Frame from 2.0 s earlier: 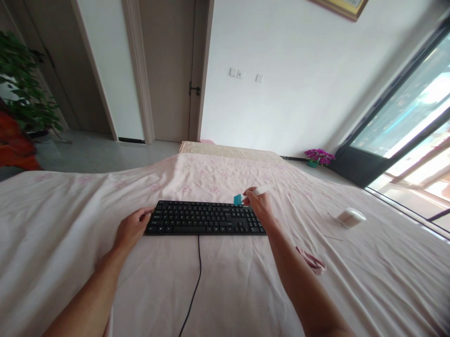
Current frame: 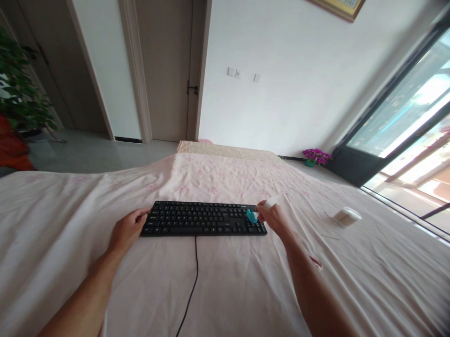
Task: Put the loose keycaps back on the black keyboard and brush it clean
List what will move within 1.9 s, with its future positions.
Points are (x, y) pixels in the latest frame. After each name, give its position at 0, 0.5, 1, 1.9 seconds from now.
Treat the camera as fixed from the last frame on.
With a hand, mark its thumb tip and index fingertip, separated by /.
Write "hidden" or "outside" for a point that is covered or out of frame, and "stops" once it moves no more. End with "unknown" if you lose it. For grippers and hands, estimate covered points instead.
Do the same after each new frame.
teal and white cleaning brush: (254, 216) (262, 224) (286, 239) (334, 268)
right hand: (260, 208)/(257, 212) (267, 212)/(265, 219) (304, 226)/(306, 233) (308, 261)/(299, 243)

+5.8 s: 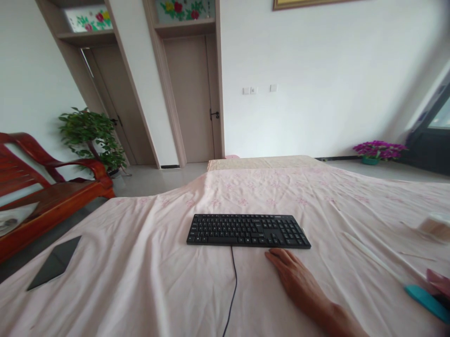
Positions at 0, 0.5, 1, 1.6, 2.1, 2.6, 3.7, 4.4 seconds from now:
right hand: (280, 268)/(265, 256) (278, 269)/(265, 258) (278, 271)/(265, 262) (251, 266)/(237, 251) (231, 315)/(217, 291) (239, 290)/(228, 266) (239, 292)/(226, 269) (236, 313)/(222, 292)

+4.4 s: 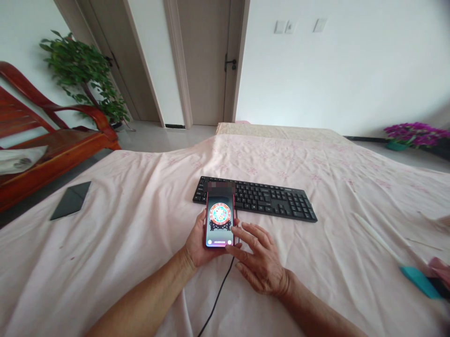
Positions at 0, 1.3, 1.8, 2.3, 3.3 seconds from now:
right hand: (241, 266)/(229, 248) (239, 268)/(227, 252) (240, 266)/(227, 249) (241, 267)/(229, 250) (241, 256)/(229, 239)

